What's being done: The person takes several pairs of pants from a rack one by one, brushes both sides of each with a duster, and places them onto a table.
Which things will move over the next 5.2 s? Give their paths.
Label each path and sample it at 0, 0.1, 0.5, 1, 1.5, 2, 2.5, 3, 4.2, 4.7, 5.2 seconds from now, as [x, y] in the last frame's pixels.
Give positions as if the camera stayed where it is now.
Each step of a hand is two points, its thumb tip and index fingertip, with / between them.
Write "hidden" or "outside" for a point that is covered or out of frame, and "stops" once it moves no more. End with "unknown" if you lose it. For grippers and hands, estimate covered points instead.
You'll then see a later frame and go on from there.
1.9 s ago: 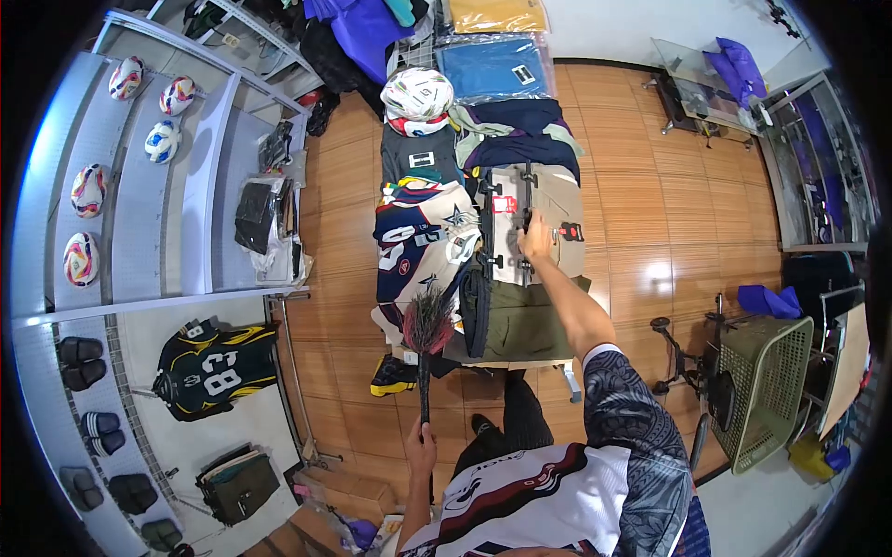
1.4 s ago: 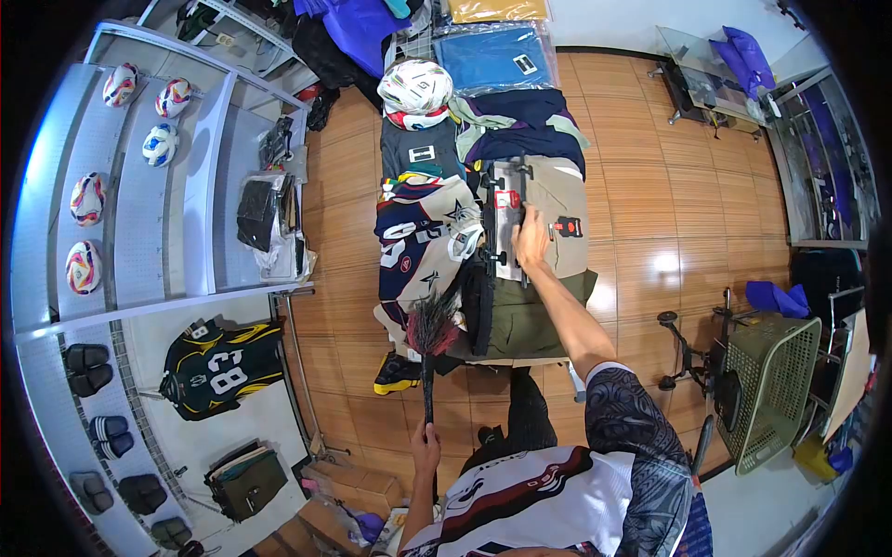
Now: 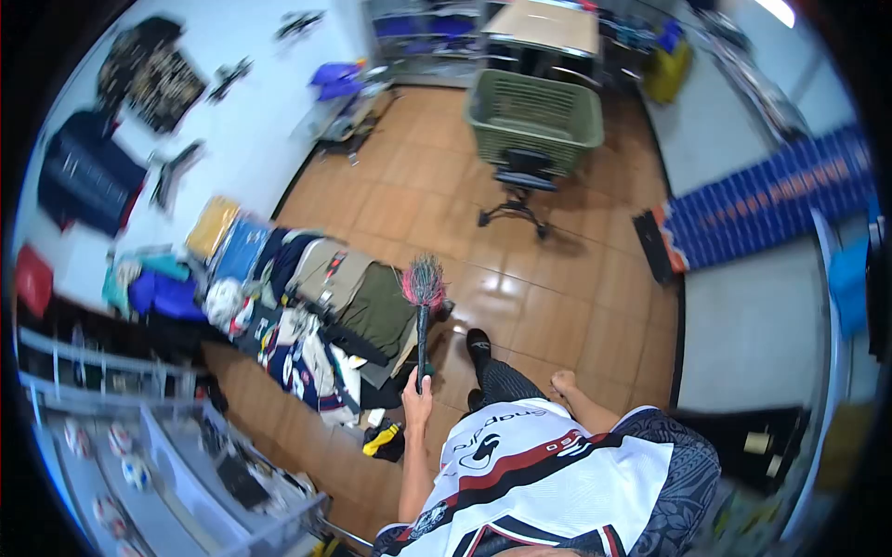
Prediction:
pink and gray feather duster: [424, 306] [459, 310] [611, 340] [698, 376] [706, 373] [770, 355] [688, 419] [685, 444] [676, 443] [733, 440] [640, 386]
black pants on hanger: [739, 443] [739, 443] [739, 443] [739, 443] [744, 442] [740, 446] [745, 448] [742, 428] [767, 475] [760, 466] [735, 443]
left hand: [428, 377]/[421, 368] [453, 377]/[445, 367] [567, 388]/[565, 376] [663, 407]/[660, 395] [674, 406]/[670, 393] [735, 391]/[732, 384] [669, 416]/[671, 409] [643, 452]/[652, 443] [632, 452]/[635, 443] [656, 468]/[667, 456] [598, 407]/[598, 398]
right hand: [553, 378]/[550, 378] [571, 405]/[567, 405] [628, 461]/[626, 460] [781, 469]/[788, 468] [789, 462]/[793, 462] [788, 456]/[787, 456] [812, 471]/[808, 468] [797, 479]/[794, 477] unknown

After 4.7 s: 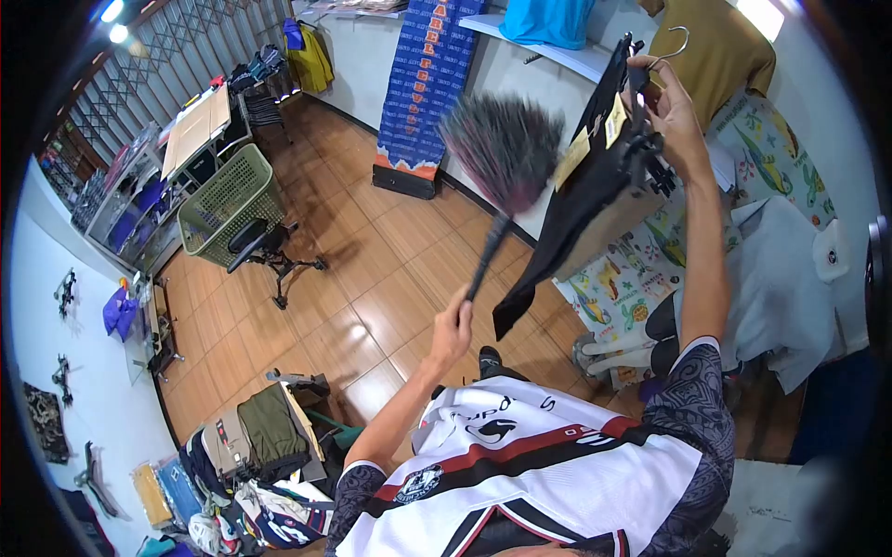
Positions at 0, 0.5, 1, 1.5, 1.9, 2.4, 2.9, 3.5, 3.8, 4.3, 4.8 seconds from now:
pink and gray feather duster: [503, 209] [420, 275] [428, 180] [472, 178] [498, 299] [484, 301] [509, 282] [510, 279] [438, 267] [402, 334] [322, 433]
black pants on hanger: [585, 188] [554, 210] [548, 246] [577, 240] [594, 221] [630, 243] [601, 229] [554, 218] [542, 209] [453, 222] [286, 285]
left hand: [468, 305]/[468, 288] [407, 323]/[405, 318] [440, 280]/[437, 263] [457, 284]/[455, 269] [469, 329]/[465, 322] [459, 328]/[456, 324] [471, 329]/[469, 318] [471, 334]/[470, 325] [423, 319]/[421, 311] [393, 377]/[392, 374] [357, 465]/[354, 463]
right hand: [623, 92]/[626, 63] [593, 140]/[614, 123] [569, 178]/[579, 173] [617, 146]/[615, 149] [642, 145]/[640, 143] [698, 169]/[685, 142] [646, 151]/[649, 141] [609, 119]/[593, 99] [582, 115]/[560, 97] [446, 125]/[414, 101] [217, 259]/[199, 248]

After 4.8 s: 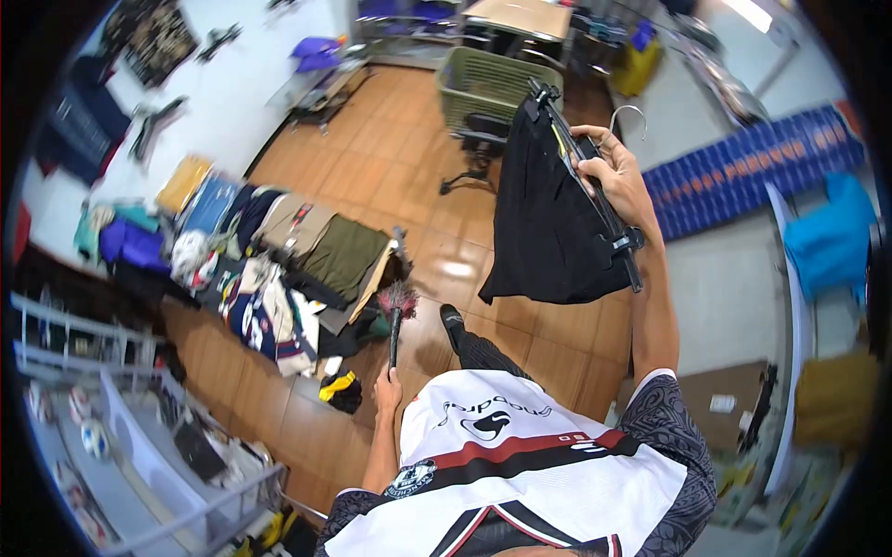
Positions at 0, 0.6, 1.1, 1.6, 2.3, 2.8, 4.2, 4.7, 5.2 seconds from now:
pink and gray feather duster: [397, 317] [303, 312] [304, 334] [298, 366] [295, 321] [445, 274] [643, 304] [741, 251] [660, 295]
black pants on hanger: [551, 223] [396, 152] [338, 219] [344, 259] [355, 266] stops
tan pants with white tags: [721, 404] [721, 404] [721, 404] [721, 404] [721, 404] [721, 404] [751, 403] [764, 393] [787, 359]
left hand: [393, 368]/[390, 363] [340, 363]/[336, 362] [350, 366]/[349, 367] [349, 382]/[350, 383] [336, 368]/[335, 365] [430, 340]/[426, 333] [613, 330]/[605, 327] [707, 302]/[710, 288] [630, 309]/[631, 303]
right hand: [581, 163]/[572, 133] [374, 108]/[364, 99] [323, 197]/[314, 189] [324, 287]/[308, 277] [430, 268]/[430, 270] [556, 394]/[553, 395] [752, 417]/[752, 423] [764, 383]/[762, 387] [790, 363]/[790, 357]

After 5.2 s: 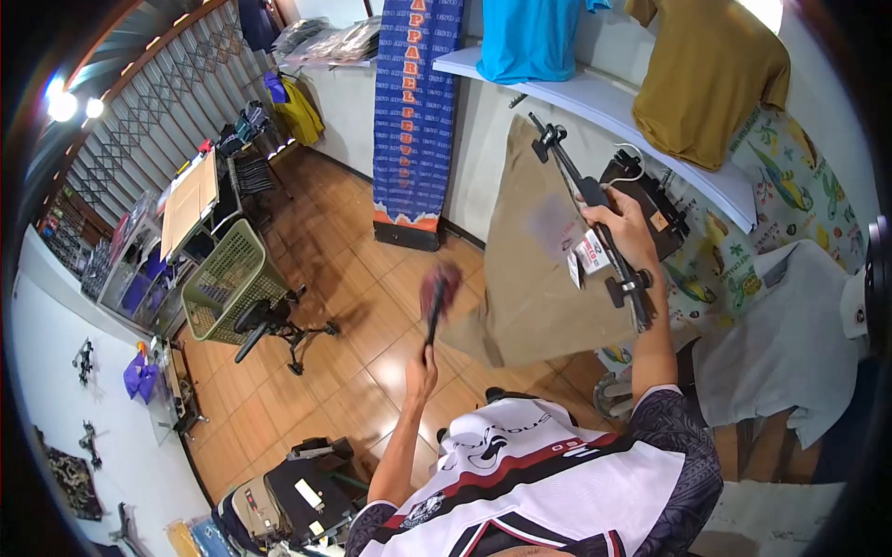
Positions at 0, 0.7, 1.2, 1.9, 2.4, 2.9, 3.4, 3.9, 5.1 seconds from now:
pink and gray feather duster: [438, 301] [411, 268] [415, 322] [395, 253] [403, 310] [416, 391] [300, 274] [409, 327] [396, 358]
tan pants with white tags: [544, 265] [472, 318] [448, 337] [399, 367] [431, 354] [423, 319] [461, 336] [453, 345] [400, 395]
left hand: [428, 347]/[427, 338] [420, 358]/[417, 344] [410, 363]/[412, 354] [403, 349]/[403, 335] [395, 368]/[396, 356] [399, 408]/[401, 403] [343, 364]/[333, 346] [405, 366]/[402, 355] [391, 389]/[390, 381]
right hand: [586, 207]/[583, 197] [501, 194]/[494, 161] [521, 183]/[524, 139] [519, 211]/[477, 146] [488, 172]/[497, 120] [493, 189]/[516, 156] [477, 237]/[488, 217] [498, 201]/[491, 179] [474, 162]/[428, 139]

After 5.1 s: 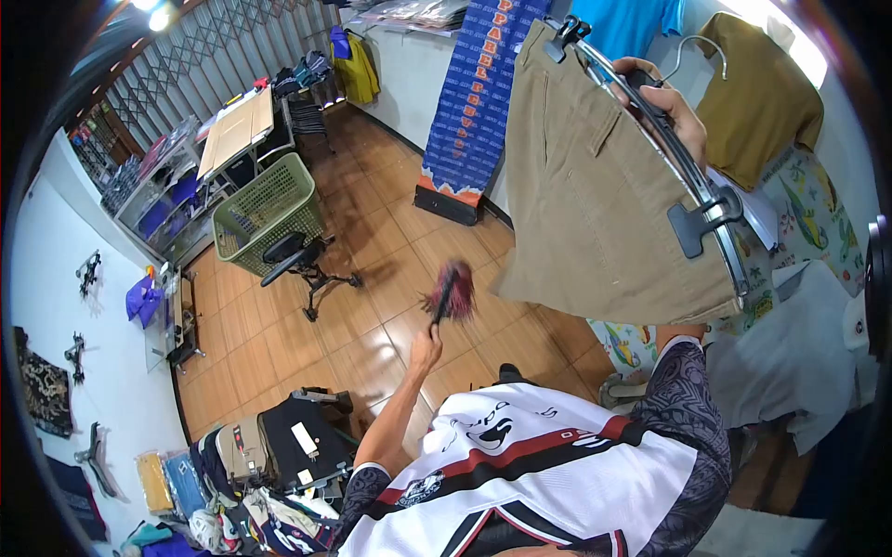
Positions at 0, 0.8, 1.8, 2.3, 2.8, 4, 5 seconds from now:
pink and gray feather duster: [446, 297] [381, 250] [359, 494] [376, 511] [397, 511] [381, 533] [422, 508]
tan pants with white tags: [592, 209] [460, 229] [254, 333] [252, 399] [280, 435] [251, 403] [287, 436]
left hand: [435, 326]/[434, 320] [393, 354]/[383, 334] [404, 502]/[404, 500] [413, 498]/[415, 497] [421, 485]/[425, 477] [405, 507]/[409, 503] [438, 478]/[441, 470]
right hand: [646, 85]/[612, 67] [395, 111]/[376, 109] [196, 320]/[182, 324] [217, 407]/[212, 408] [288, 472]/[278, 476] [217, 427]/[216, 423] [297, 481]/[292, 474]

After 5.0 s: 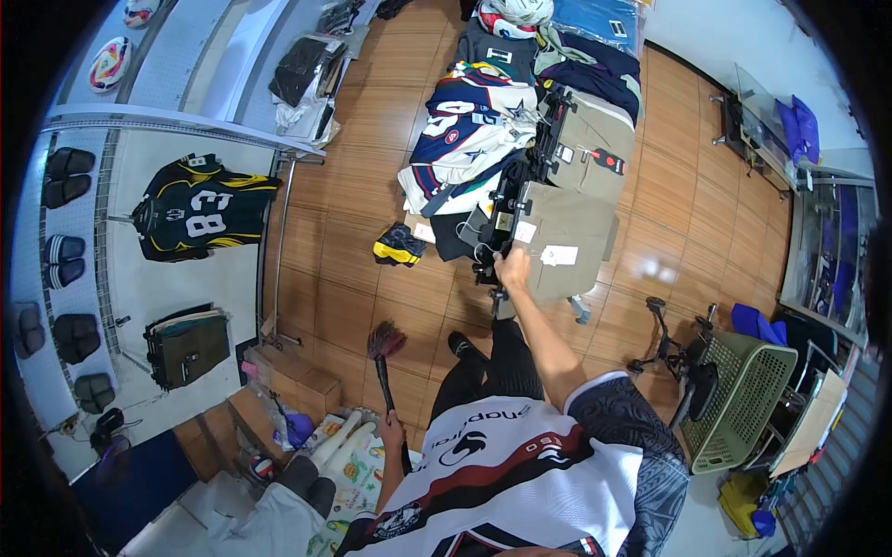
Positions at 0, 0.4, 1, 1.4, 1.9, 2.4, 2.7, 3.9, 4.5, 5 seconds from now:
pink and gray feather duster: [381, 359] [371, 331] [442, 301] [517, 371] [521, 512] [491, 538] [488, 541] [449, 522] [451, 531] [442, 516]
dark brown pants with orange tags: hidden hidden hidden [415, 539] [415, 539] [415, 539] [413, 539] [418, 545] outside outside
left hand: [392, 410]/[397, 418] [381, 392]/[384, 391] [396, 350]/[399, 340] [450, 383]/[456, 369] [485, 495]/[490, 486] [468, 524]/[473, 517] [466, 530]/[473, 522] [447, 506]/[453, 501] [441, 505]/[449, 501] [439, 496]/[446, 492]
right hand: [497, 254]/[511, 250] [492, 259]/[493, 252] [558, 424]/[556, 418] [439, 466]/[439, 462] outside outside outside outside outside outside

